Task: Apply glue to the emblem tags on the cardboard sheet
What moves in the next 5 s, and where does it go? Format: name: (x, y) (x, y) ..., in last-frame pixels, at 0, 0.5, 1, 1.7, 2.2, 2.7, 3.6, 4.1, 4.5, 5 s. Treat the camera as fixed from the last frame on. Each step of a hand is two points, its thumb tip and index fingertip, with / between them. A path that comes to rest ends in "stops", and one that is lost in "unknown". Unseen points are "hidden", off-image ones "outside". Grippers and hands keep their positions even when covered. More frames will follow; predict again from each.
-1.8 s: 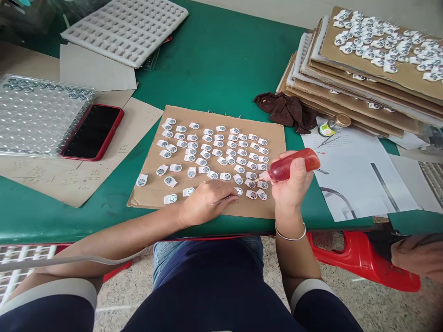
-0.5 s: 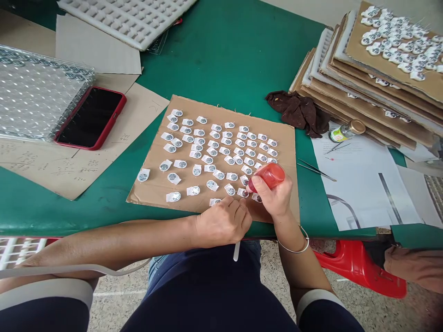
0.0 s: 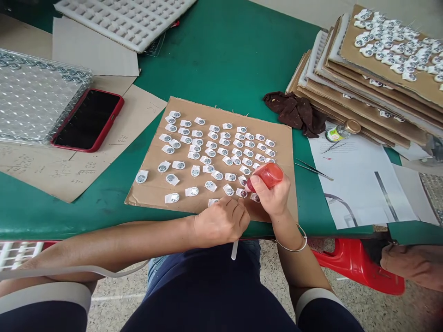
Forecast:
red glue squeeze bottle: (265, 177) (267, 176) (269, 176) (278, 194) (283, 206) (281, 205) (280, 211) stops
metal tweezers with a flat end: (236, 242) (236, 240) (234, 236) (235, 197) (232, 192) (232, 193) (233, 194) (233, 193) (232, 192) (229, 189)
left hand: (242, 213)/(245, 210) (242, 212)/(245, 210) (240, 212)/(243, 211) (245, 198)/(243, 203) (242, 196)/(242, 199) stops
right hand: (250, 177)/(254, 179) (252, 175)/(258, 176) (253, 175)/(260, 176) (259, 196)/(271, 182) (269, 201)/(279, 196) (267, 200)/(276, 195) (266, 205)/(275, 200) (267, 206)/(276, 200) (266, 206)/(274, 199) (264, 206)/(272, 199)

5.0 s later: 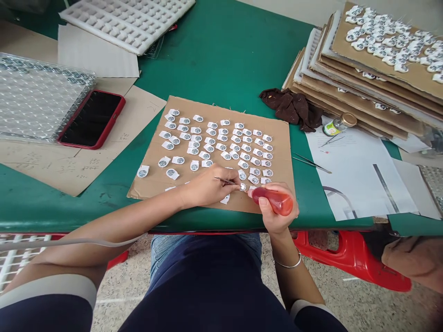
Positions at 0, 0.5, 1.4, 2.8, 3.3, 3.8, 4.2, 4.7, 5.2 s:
red glue squeeze bottle: (273, 199) (305, 186) (296, 162) (267, 161) (266, 161) (268, 160) (271, 161) (271, 164) (277, 175)
metal tweezers with a flat end: (226, 181) (225, 175) (226, 176) (231, 212) (231, 212) (231, 211) (228, 206) (227, 190) (231, 173)
left hand: (238, 187)/(240, 189) (241, 183)/(240, 185) (239, 176)/(242, 178) (236, 190)/(237, 194) (236, 190)/(237, 194) (237, 190)/(238, 195) (235, 188)/(237, 193) (237, 183)/(240, 187) (238, 175)/(239, 181)
right hand: (261, 196)/(268, 189) (310, 180)/(297, 175) (294, 156)/(294, 153) (254, 158)/(260, 158) (254, 157)/(259, 158) (256, 156)/(262, 158) (257, 158)/(265, 157) (255, 161)/(265, 160) (260, 173)/(272, 164)

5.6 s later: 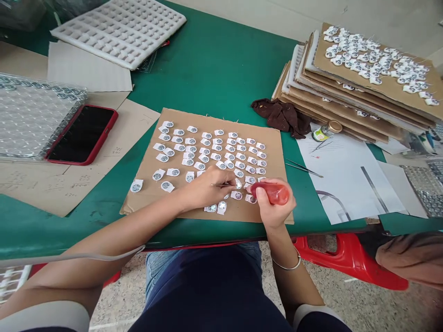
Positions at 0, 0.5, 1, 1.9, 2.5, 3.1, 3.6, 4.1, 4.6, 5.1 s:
red glue squeeze bottle: (271, 192) (269, 192) (268, 193) (266, 192) (263, 191) (323, 146) (290, 146) (286, 148) (259, 155) (257, 156)
metal tweezers with a flat end: (223, 185) (222, 184) (224, 184) (223, 181) (220, 177) (220, 158) (225, 177) (226, 179) (237, 209) (236, 209)
left hand: (233, 187)/(234, 191) (233, 187)/(235, 192) (233, 187)/(236, 190) (232, 185)/(235, 188) (232, 184)/(234, 187) (242, 170)/(239, 170) (237, 176)/(238, 178) (236, 176)/(238, 181) (238, 189)/(239, 192) (239, 188)/(238, 194)
right hand: (257, 187)/(266, 182) (255, 188)/(266, 183) (255, 189)/(264, 184) (253, 189)/(262, 183) (250, 190)/(259, 182) (342, 137)/(315, 136) (288, 138)/(287, 138) (280, 142)/(280, 141) (245, 157)/(252, 153) (243, 158)/(250, 154)

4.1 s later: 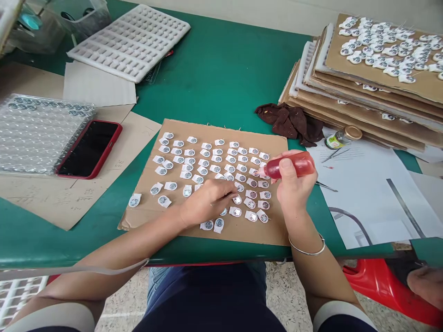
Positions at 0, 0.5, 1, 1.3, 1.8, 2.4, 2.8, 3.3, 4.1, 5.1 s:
red glue squeeze bottle: (289, 166) (259, 173) (257, 173) (258, 173) (258, 172) (261, 170) (263, 170) (261, 173) (278, 207) (270, 203)
metal tweezers with a flat end: (224, 196) (234, 230) (233, 230) (234, 229) (233, 230) (233, 229) (232, 229) (232, 227) (224, 185) (225, 187)
left hand: (235, 194)/(236, 198) (237, 207)/(238, 209) (237, 206)/(236, 212) (237, 207)/(237, 211) (236, 207)/(238, 210) (234, 207)/(236, 211) (234, 205)/(236, 210) (232, 205)/(235, 212) (234, 190)/(234, 195) (233, 190)/(234, 195)
right hand: (282, 160)/(283, 156) (243, 174)/(252, 169) (242, 175)/(250, 170) (242, 173)/(250, 169) (243, 172)/(251, 169) (246, 169)/(255, 166) (246, 169)/(257, 167) (244, 174)/(256, 169) (266, 203)/(276, 195) (259, 200)/(269, 193)

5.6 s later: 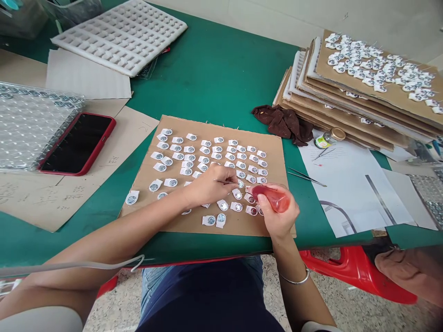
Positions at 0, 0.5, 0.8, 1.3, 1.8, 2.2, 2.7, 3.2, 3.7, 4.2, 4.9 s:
red glue squeeze bottle: (271, 196) (271, 197) (271, 197) (271, 196) (269, 196) (267, 196) (329, 160) (296, 145) (293, 148) (263, 158) (260, 158)
metal tweezers with a flat end: (228, 182) (228, 182) (227, 180) (226, 180) (226, 178) (225, 177) (222, 163) (227, 177) (230, 180) (243, 211) (241, 212)
left hand: (236, 185)/(236, 189) (236, 185)/(237, 189) (236, 185)/(236, 189) (236, 185)/(236, 189) (235, 184)/(236, 187) (236, 184)/(236, 187) (245, 174)/(241, 174) (238, 177)/(240, 178) (239, 178)/(240, 181) (240, 189)/(242, 196) (240, 190)/(241, 196)
right hand: (260, 196)/(269, 188) (259, 196)/(268, 189) (259, 196)/(267, 189) (259, 195)/(268, 189) (258, 195)/(266, 188) (255, 195)/(263, 187) (345, 155)/(320, 150) (294, 137)/(287, 140) (287, 141)/(284, 142) (249, 159)/(255, 157) (247, 159)/(252, 158)

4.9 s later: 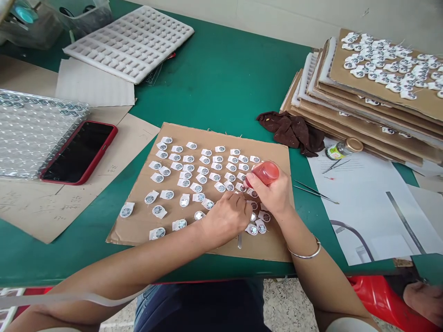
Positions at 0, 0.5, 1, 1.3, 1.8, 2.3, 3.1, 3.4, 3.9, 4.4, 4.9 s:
red glue squeeze bottle: (263, 174) (263, 174) (265, 172) (267, 172) (266, 173) (303, 190) (276, 203) (275, 203) (274, 207) stops
metal tweezers with a flat end: (240, 232) (240, 232) (240, 232) (238, 229) (233, 221) (234, 189) (227, 191) stops
left hand: (240, 207)/(241, 213) (240, 207)/(241, 213) (239, 206)/(241, 212) (236, 205)/(239, 212) (234, 204)/(237, 210) (240, 193)/(240, 197) (238, 193)/(240, 196) stops
right hand: (248, 174)/(254, 172) (249, 173)/(255, 172) (250, 171)/(257, 172) (253, 171)/(259, 171) (251, 175)/(260, 174) (281, 192)/(290, 178) (265, 203)/(274, 193) (263, 202)/(273, 193) (263, 206)/(272, 197) stops

